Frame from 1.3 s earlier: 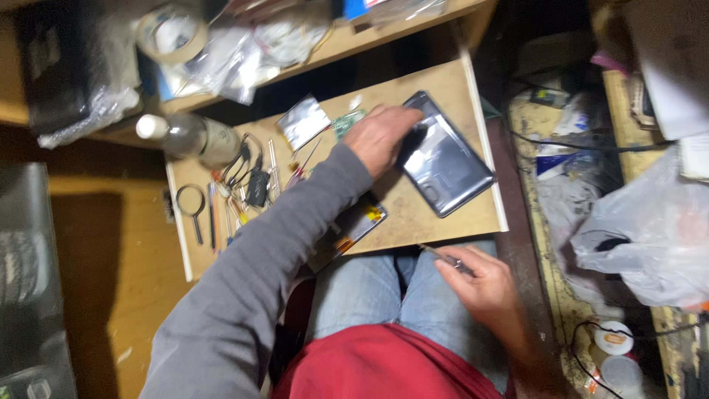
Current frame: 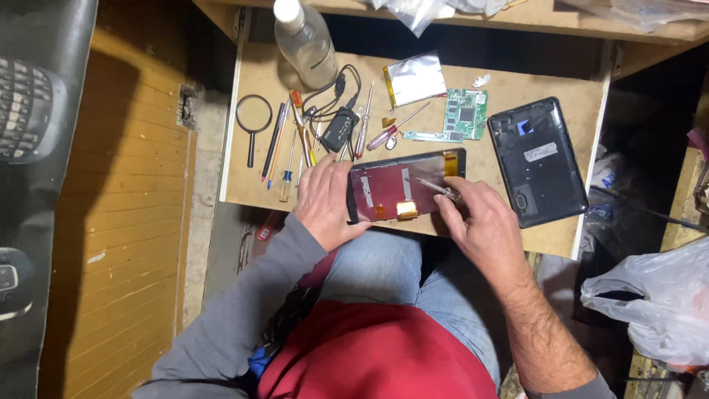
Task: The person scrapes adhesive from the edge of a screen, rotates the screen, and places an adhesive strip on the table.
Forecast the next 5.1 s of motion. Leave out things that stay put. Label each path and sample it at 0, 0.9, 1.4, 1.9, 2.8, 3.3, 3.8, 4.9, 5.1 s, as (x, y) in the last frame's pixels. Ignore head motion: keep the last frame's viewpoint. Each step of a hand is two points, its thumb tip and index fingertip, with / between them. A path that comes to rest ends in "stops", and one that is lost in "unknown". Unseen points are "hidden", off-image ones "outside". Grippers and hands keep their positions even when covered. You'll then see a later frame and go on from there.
tablet screen panel with yellow tape: (405, 187) (399, 187) (392, 194) (395, 205) (394, 203) (398, 202) (409, 203) stops
small metal scraper knife: (441, 191) (457, 186) (458, 197) (441, 185) (430, 184) (443, 192) (448, 190) (452, 204) (447, 210)
left hand: (364, 222)/(348, 166) (389, 174)/(390, 145) (386, 167)/(380, 155) (379, 163)/(386, 161) (386, 177)/(365, 179) (389, 180)/(354, 176) (415, 193)/(404, 169) (412, 190)/(414, 153) (415, 192)/(415, 153)
right hand: (437, 200)/(445, 182) (436, 198)/(438, 190) (453, 204)/(452, 189) (445, 197)/(442, 180) (440, 199)/(433, 184) (453, 208)/(449, 194) (455, 206)/(449, 191) (449, 209)/(449, 195) (450, 220)/(445, 208)

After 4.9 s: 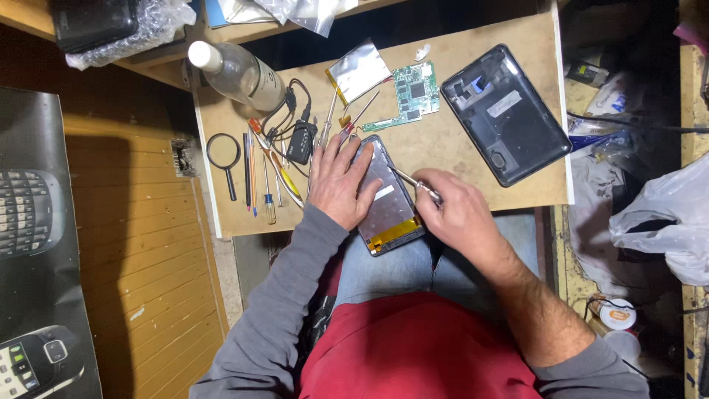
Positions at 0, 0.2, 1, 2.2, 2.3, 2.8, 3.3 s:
small metal scraper knife: (419, 185) (415, 192) (407, 194) (397, 178) (396, 179) (402, 176) (408, 167)
left hand: (381, 182)/(371, 146) (384, 183)/(372, 146) (386, 183)/(396, 160) (385, 187)/(382, 153) (386, 188)/(382, 154) (387, 189)/(382, 154) (382, 186)/(367, 147)
right hand: (417, 191)/(414, 177) (420, 202)/(413, 191) (416, 210)/(411, 196) (401, 185)/(407, 185) (401, 186)/(408, 186) (402, 184)/(406, 183) (404, 178)/(408, 177)

